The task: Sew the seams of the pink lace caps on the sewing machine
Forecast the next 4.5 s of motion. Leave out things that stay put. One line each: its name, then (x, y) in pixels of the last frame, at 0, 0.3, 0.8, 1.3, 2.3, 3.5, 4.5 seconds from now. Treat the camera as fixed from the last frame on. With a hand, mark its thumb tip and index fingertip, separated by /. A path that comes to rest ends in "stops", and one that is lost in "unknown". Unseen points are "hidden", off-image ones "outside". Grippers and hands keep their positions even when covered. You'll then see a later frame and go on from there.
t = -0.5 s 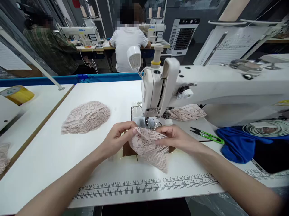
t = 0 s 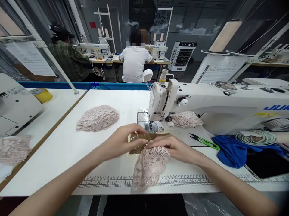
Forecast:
pink lace cap: (151, 165) (133, 162) (96, 110) (100, 113) stops
pink lace cap: (186, 119) (186, 119) (186, 119) (186, 119) (181, 119) (156, 165) (157, 158)
left hand: (147, 142)/(149, 138) (135, 167)/(138, 157) (87, 102)/(84, 106) (89, 109)/(89, 108) (124, 135)/(132, 122) (148, 144)/(146, 141) (147, 139)/(148, 136)
right hand: (155, 150)/(145, 148) (148, 152)/(136, 147) (108, 103)/(97, 100) (113, 105)/(109, 103) (188, 122)/(186, 118) (158, 149)/(155, 139) (153, 139)/(153, 140)

